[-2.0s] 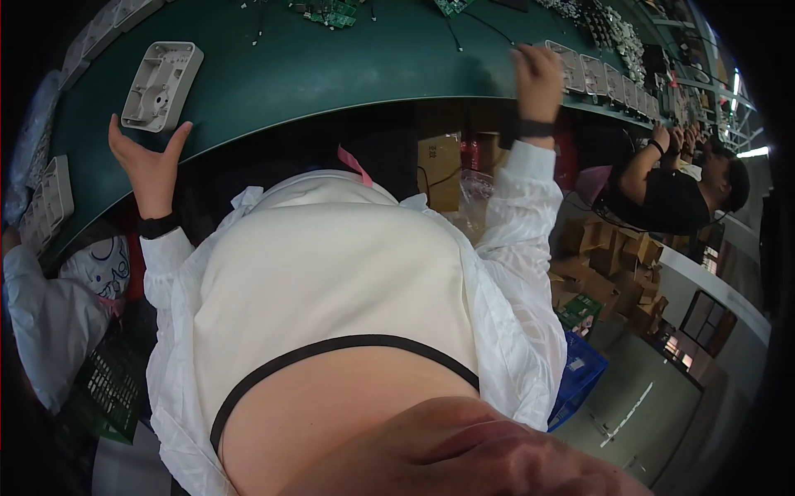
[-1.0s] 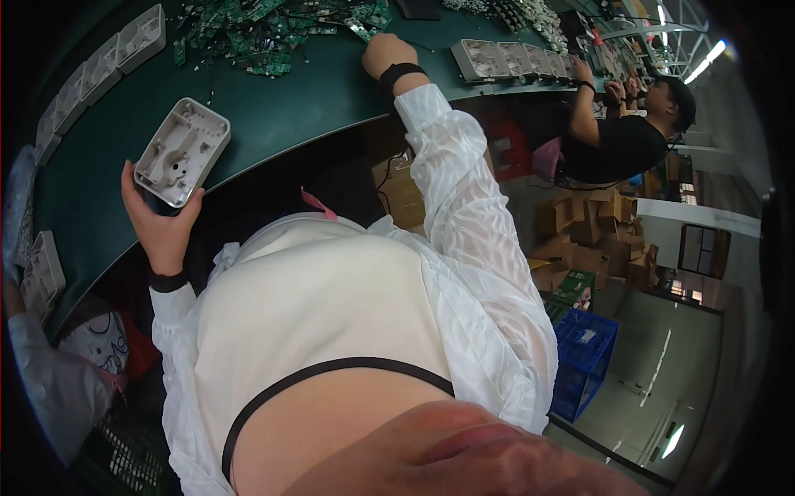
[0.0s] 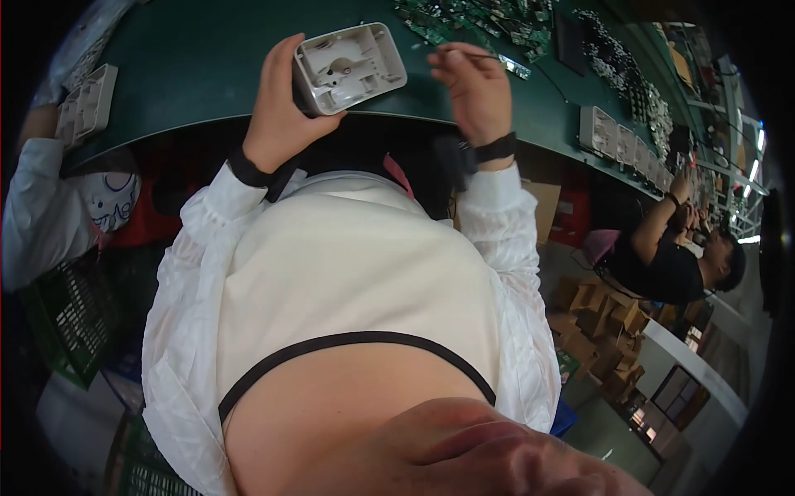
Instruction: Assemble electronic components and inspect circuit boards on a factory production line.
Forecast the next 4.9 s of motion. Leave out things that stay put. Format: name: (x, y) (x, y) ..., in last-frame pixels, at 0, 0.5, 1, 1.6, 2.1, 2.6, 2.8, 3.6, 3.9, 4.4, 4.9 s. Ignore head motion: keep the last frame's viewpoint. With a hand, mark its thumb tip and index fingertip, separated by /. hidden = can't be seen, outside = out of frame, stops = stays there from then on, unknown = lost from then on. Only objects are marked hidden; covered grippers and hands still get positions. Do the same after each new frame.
white plastic housing: (350, 68) (363, 72) (363, 79) (366, 78) (365, 76) stops
green circuit board with wire: (513, 67) (429, 71) (405, 75) (443, 55) (431, 58) (427, 90) (396, 106) (366, 122) (362, 120) (372, 112) (361, 63)
left hand: (336, 108)/(305, 36) (348, 114)/(332, 36) (351, 121)/(339, 42) (345, 117)/(338, 40) (337, 115)/(331, 37) (334, 114)/(325, 35) (335, 114)/(331, 36) (346, 119)/(335, 41) (344, 121)/(322, 42) stops
right hand: (456, 57)/(449, 45) (372, 88)/(370, 78) (360, 97)/(359, 85) (405, 73)/(425, 45) (418, 81)/(423, 60) (402, 107)/(411, 86) (381, 121)/(383, 103) (362, 130)/(364, 112) (363, 127)/(363, 105) (377, 135)/(380, 111) (365, 113)/(371, 93)

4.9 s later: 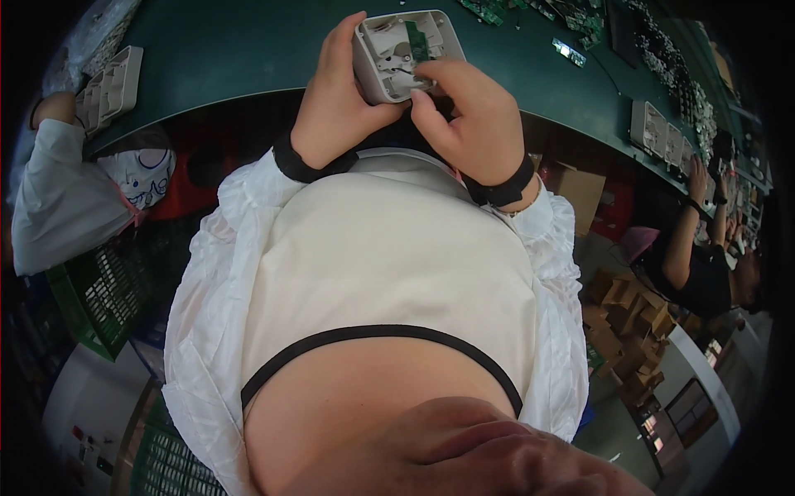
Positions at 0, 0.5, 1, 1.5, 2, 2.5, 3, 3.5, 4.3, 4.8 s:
white plastic housing: (407, 55) (404, 55) (405, 55) (409, 52) (413, 54) (413, 55) (416, 55) (552, 70) (628, 107) (617, 103)
green circuit board with wire: (419, 41) (415, 47) (429, 41) (442, 79) (432, 100) (412, 109) (484, 108) (546, 114) (624, 136) (621, 136)
left hand: (396, 98)/(364, 15) (406, 104)/(355, 19) (405, 99)/(366, 13) (404, 108)/(356, 12) (397, 100)/(364, 11) (398, 106)/(369, 17) (394, 105)/(363, 23) outside outside (292, 41)/(299, 27)
right hand: (415, 93)/(422, 71) (422, 71)/(433, 45) (427, 70)/(438, 43) (437, 103)/(434, 79) (436, 120)/(434, 99) (416, 106)/(419, 92) (415, 114)/(408, 104) (542, 126)/(535, 108) (623, 110)/(626, 100) (593, 62)/(595, 55)

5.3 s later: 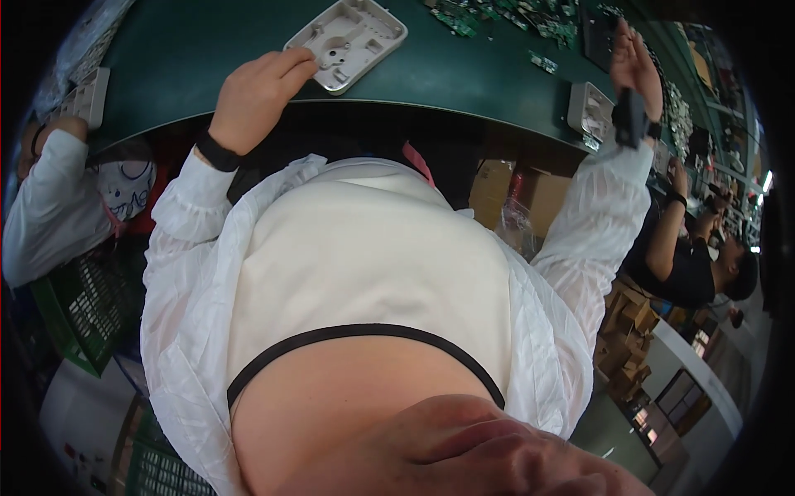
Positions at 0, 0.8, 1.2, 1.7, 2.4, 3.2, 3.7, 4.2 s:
white plastic housing: (347, 42) (363, 48) (365, 52) (355, 49) (288, 24) (306, 12) (360, 1) (369, 3)
green circuit board with wire: (610, 12) (502, 62) (456, 73) (433, 101) (382, 111) (359, 97) (347, 90) (351, 74)
left hand: (292, 78)/(307, 66) (366, 91)/(318, 13) (363, 104)/(339, 21) (362, 107)/(331, 23) (318, 91)/(287, 14) (318, 84)/(281, 15) (334, 64)/outside (344, 63)/outside
right hand: (614, 44)/(597, 34) (424, 59)/(432, 43) (387, 72)/(388, 60) (372, 76)/(368, 69) (327, 61)/(323, 51) (320, 51)/(316, 44) (341, 33)/(341, 25) (348, 27)/(350, 15)

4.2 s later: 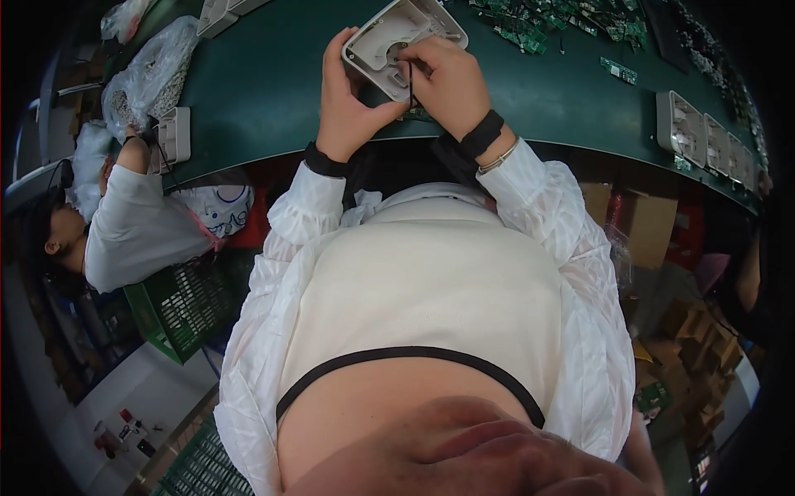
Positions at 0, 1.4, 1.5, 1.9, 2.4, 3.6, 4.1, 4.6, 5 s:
white plastic housing: (404, 46) (400, 51) (403, 53) (412, 60) (417, 65) (579, 120) (638, 107) stops
green circuit board with wire: (420, 113) (455, 89) (441, 93) (438, 104) (442, 106) (581, 174) (637, 152) (639, 146) (639, 146)
left hand: (409, 102)/(354, 31) (416, 105)/(348, 44) (418, 110)/(353, 45) (423, 119)/(363, 49) (427, 129)/(368, 51) (472, 180)/(487, 104) (380, 84)/(372, 39) outside outside
right hand: (404, 64)/(402, 52) (463, 103)/(453, 83) (459, 101)/(443, 81) (454, 120)/(437, 101) (456, 130)/(445, 116) (579, 170)/(583, 161) (636, 143)/(639, 140) (654, 72)/(653, 54) (630, 9)/(620, 2)

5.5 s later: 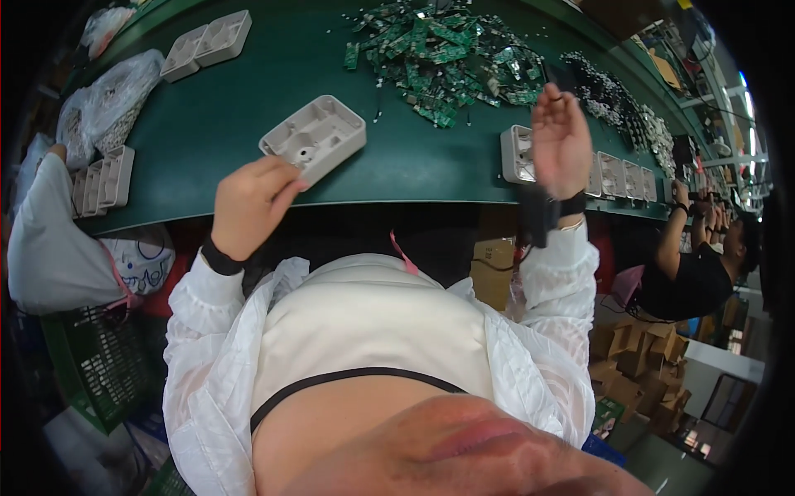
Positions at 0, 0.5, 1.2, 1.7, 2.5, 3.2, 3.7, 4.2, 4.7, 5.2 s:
white plastic housing: (313, 141) (327, 156) (329, 157) (346, 162) (354, 165) (354, 173) (354, 169) (352, 166) stops
green circuit board with wire: (545, 74) (442, 156) (463, 173) (488, 166) (416, 156) (397, 166) (422, 159) (412, 189) (392, 197) (400, 200)
left hand: (298, 180)/(292, 174) (314, 206)/(310, 196) (324, 204)/(284, 133) (336, 210)/(294, 134) (352, 216)/(315, 145) (353, 222)/(321, 152) (344, 219)/(317, 149) (344, 216)/(310, 144) (340, 216)/(304, 141) (339, 215)/(302, 140)
right hand: (573, 102)/(561, 95) (470, 191)/(458, 192) (471, 201)/(463, 193) (479, 175)/(473, 163) (374, 175)/(372, 165) (369, 193)/(361, 183) (375, 191)/(376, 180) (386, 218)/(392, 211) (400, 214)/(400, 194) (408, 212)/(398, 201)

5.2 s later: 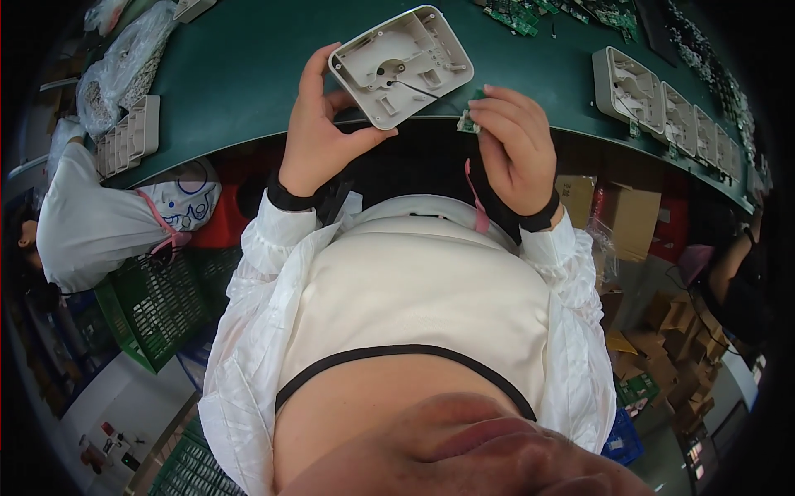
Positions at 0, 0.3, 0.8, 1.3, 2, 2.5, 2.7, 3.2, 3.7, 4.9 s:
white plastic housing: (401, 66) (405, 73) (412, 79) (422, 83) (561, 73) (624, 78) (658, 95) (670, 92) stops
green circuit board with wire: (472, 113) (426, 120) (427, 139) (437, 147) (560, 122) (629, 126) (656, 134) (677, 131) stops
white plastic housing: outside outside outside outside outside outside outside outside outside (343, 67)
white plastic housing: (193, 9) (193, 9) (193, 9) (193, 9) (193, 9) (193, 9) (197, 2) outside outside (265, 38)
left hand: (394, 131)/(341, 46) (396, 135)/(349, 50) (402, 140)/(356, 54) (412, 145)/(368, 56) (414, 160)/(412, 77) (386, 161)/(399, 99) (321, 94)/(319, 49) outside outside (308, 95)/(281, 72)
right hand: (481, 131)/(469, 116) (458, 130)/(431, 116) (447, 153)/(435, 142) (443, 137)/(442, 120) (560, 113)/(565, 107) (634, 117)/(637, 113) (665, 128)/(666, 122) (662, 167)/(660, 149) (654, 147)/(654, 132) (611, 27)/(601, 14)

